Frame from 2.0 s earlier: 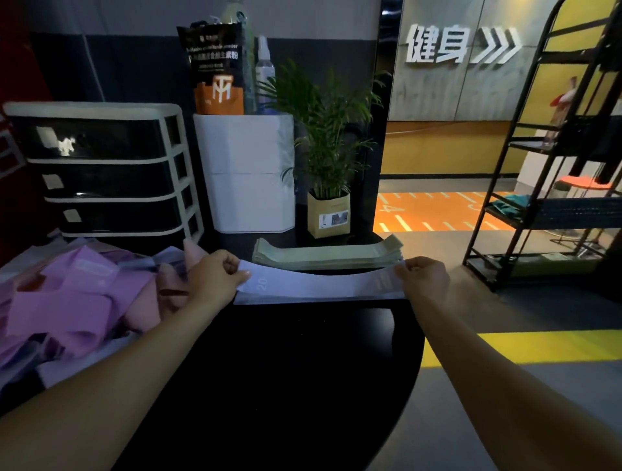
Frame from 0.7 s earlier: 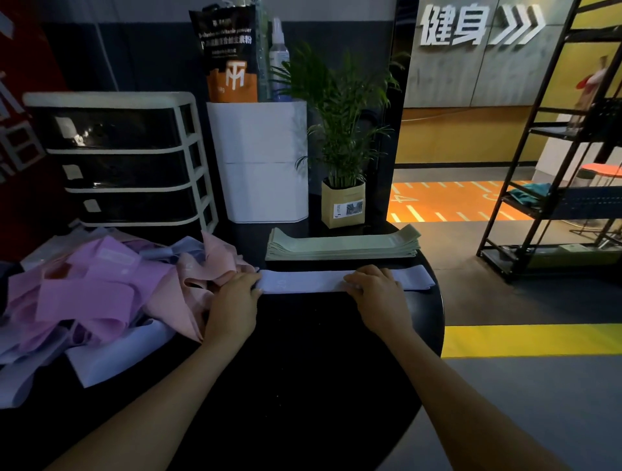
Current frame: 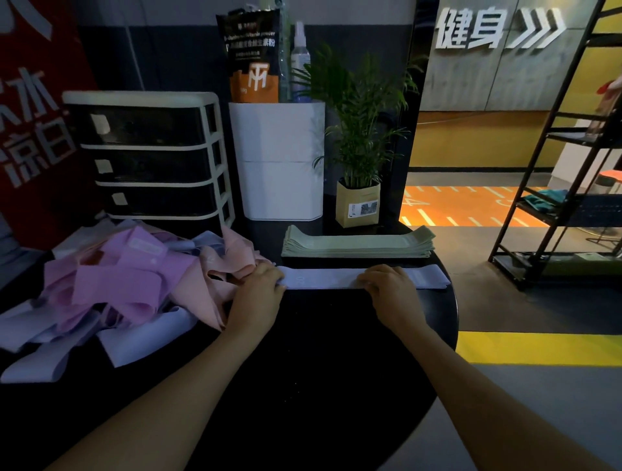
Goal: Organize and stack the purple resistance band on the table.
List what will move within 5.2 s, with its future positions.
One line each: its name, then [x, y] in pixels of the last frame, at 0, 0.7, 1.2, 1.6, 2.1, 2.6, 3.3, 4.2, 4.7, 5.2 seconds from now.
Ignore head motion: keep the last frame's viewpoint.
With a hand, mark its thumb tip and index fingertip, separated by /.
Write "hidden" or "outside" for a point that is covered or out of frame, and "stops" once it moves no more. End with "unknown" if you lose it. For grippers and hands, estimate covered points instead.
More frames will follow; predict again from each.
light purple resistance band: [355, 278] [304, 301] stops
light purple resistance band: [146, 338] [159, 326] [133, 290] [125, 271] [146, 203] [172, 176] [192, 206] [147, 270] [161, 157] [184, 155]
left hand: [280, 282]/[282, 276] [152, 353]/[167, 315] [142, 273]/[147, 264] [136, 226]/[134, 217] [149, 249]/[148, 247] [166, 260]/[156, 248] [132, 168]/[147, 174] [163, 187]/[188, 209] [165, 218]/[162, 204] [95, 153]/[103, 170]
right hand: [368, 282]/[358, 275] [202, 316]/[197, 294] [164, 293]/[174, 256] [179, 225]/[172, 225] [188, 128]/[184, 141] [226, 92]/[217, 97] [260, 136]/[259, 145] [166, 179]/[181, 198] [251, 55]/[242, 74] [280, 131]/[294, 163]

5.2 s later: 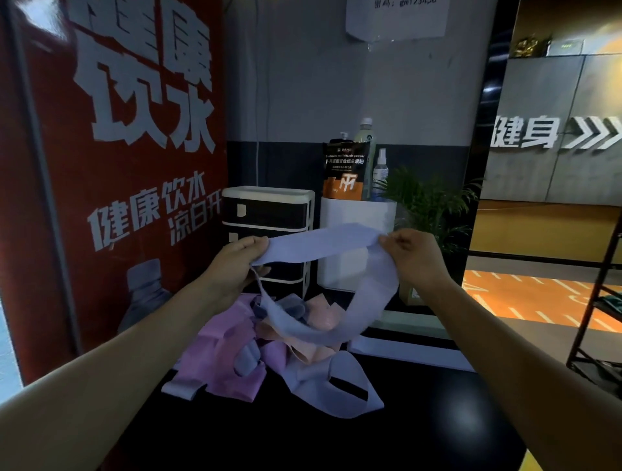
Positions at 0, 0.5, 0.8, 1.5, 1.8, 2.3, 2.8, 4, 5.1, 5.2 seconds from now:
light purple resistance band: [326, 248] [343, 306] [351, 305] [399, 303] [421, 304] [439, 316] [452, 341] [443, 337] [441, 383] [441, 383]
light purple resistance band: [332, 386] [332, 386] [332, 386] [332, 386] [332, 386] [332, 386] [332, 386] [332, 386] [321, 427] [321, 429]
left hand: [267, 240]/[273, 251] [318, 240]/[332, 240] [330, 238]/[332, 246] [388, 319]/[386, 291] [355, 336]/[345, 333] [353, 298]/[353, 299] [357, 330]/[354, 333] [355, 351]/[354, 333] [326, 386]/[324, 384] [322, 394]/[323, 401]
right hand: [380, 234]/[387, 254] [322, 250]/[325, 233] [342, 237]/[347, 246] [411, 223]/[408, 227] [472, 258]/[469, 261] [505, 313]/[502, 316] [507, 353]/[505, 353] [418, 355]/[409, 348] [331, 417]/[327, 390] [328, 426]/[323, 393]

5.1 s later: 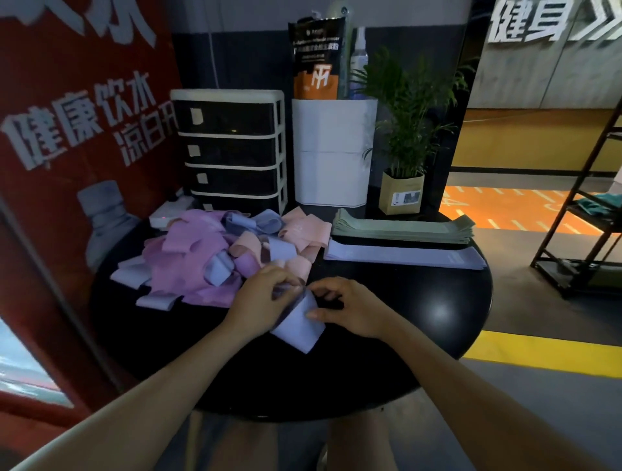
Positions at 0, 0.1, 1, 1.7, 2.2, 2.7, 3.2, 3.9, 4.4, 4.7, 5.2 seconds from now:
light purple resistance band: [298, 322] [298, 324] [280, 161] [298, 148] [322, 155] [323, 219] [313, 230] [325, 184] [301, 216] [320, 220] [316, 194]
left hand: [301, 287]/[299, 286] [296, 294]/[298, 300] [268, 134]/[270, 137] [275, 146]/[272, 149] [262, 192]/[259, 195] [269, 164]/[278, 156] [284, 146]/[295, 134] [291, 149]/[299, 164] [301, 124]/[310, 143] [317, 161]/[315, 139] [295, 124]/[292, 112]
right hand: [306, 312]/[302, 290] [304, 319]/[299, 293] [315, 114]/[309, 129] [333, 113]/[332, 116] [367, 110]/[367, 120] [349, 189]/[354, 194] [310, 149]/[318, 143] [352, 155]/[349, 174] [305, 151]/[313, 143] [323, 135]/[323, 135] [321, 230]/[330, 221]

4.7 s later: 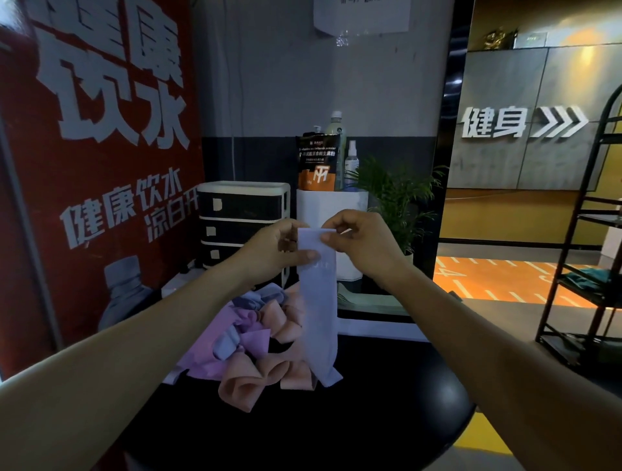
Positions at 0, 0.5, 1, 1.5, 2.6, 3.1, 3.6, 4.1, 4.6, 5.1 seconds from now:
light purple resistance band: [319, 301] [315, 276] [328, 300] [382, 309] [388, 334] [389, 333] [388, 332] [409, 336] stops
left hand: [317, 252]/[315, 234] [300, 222]/[297, 212] [281, 261]/[278, 256] [319, 290]/[321, 292] [337, 326]/[330, 318] [328, 329]/[328, 318] [327, 327]/[327, 318] [308, 305]/[313, 304] [242, 285]/[241, 273] [232, 301]/[232, 287]
right hand: [321, 232]/[321, 232] [319, 307]/[328, 299] [391, 337]/[399, 341] [458, 312]/[459, 315] [441, 320]/[447, 312] [407, 331]/[400, 324] [405, 331]/[399, 327] [358, 313]/[355, 304] [275, 285]/[274, 278] [267, 291]/[264, 291]

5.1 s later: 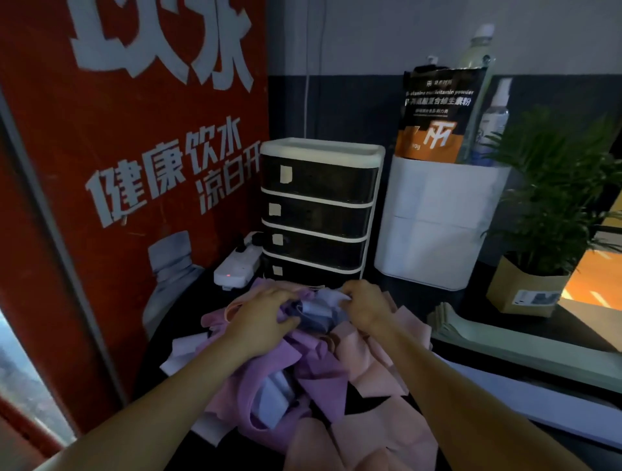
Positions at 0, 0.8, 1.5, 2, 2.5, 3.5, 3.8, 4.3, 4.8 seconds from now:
light purple resistance band: [321, 307] [335, 250] [382, 273] [369, 316] [376, 336] [391, 267] [392, 222] [381, 272] [434, 271]
light purple resistance band: hidden [274, 366] [283, 381] [287, 413] [287, 412] [310, 294] [332, 276] [358, 302] [353, 392]
left hand: [297, 315]/[298, 292] [292, 250]/[298, 245] [311, 286]/[312, 288] [372, 283]/[384, 274] [369, 301]/[387, 273] [307, 239]/[303, 250] [329, 256]/[309, 273] [342, 273]/[343, 274] [343, 254]/[349, 230]
right hand: [343, 303]/[339, 300] [377, 189]/[367, 195] [451, 230]/[442, 237] [393, 300]/[386, 305] [400, 292]/[389, 298] [440, 233]/[441, 246] [449, 118]/[435, 117] [413, 182]/[396, 182] [461, 160]/[462, 152]

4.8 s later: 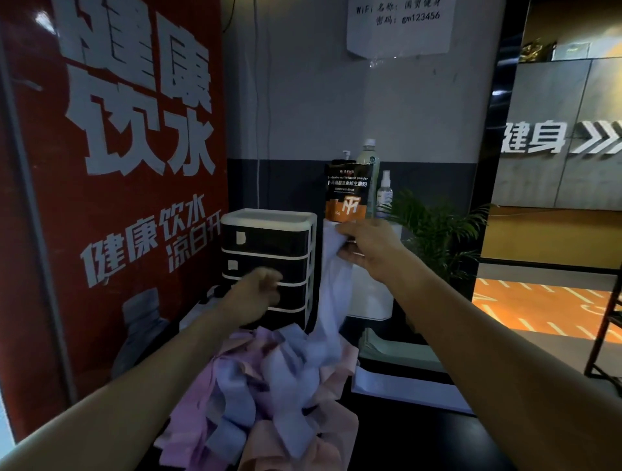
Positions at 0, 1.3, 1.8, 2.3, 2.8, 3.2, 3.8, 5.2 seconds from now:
light purple resistance band: [332, 296] [350, 338] [346, 333] [354, 327] [367, 318] [342, 310] [342, 327] [436, 387]
left hand: [278, 292]/[283, 275] [338, 257]/[341, 267] [341, 258]/[349, 271] [364, 274]/[356, 254] [362, 266]/[364, 257] [316, 259]/[312, 250] [287, 283]/[284, 277] [358, 355]/[360, 365]
right hand: [337, 229]/[338, 225] [373, 277]/[355, 271] [379, 302]/[364, 296] [367, 268]/[366, 269] [367, 330]/[370, 328] [379, 369]/[385, 378] [410, 356]/[405, 362] [515, 380]/[519, 385]

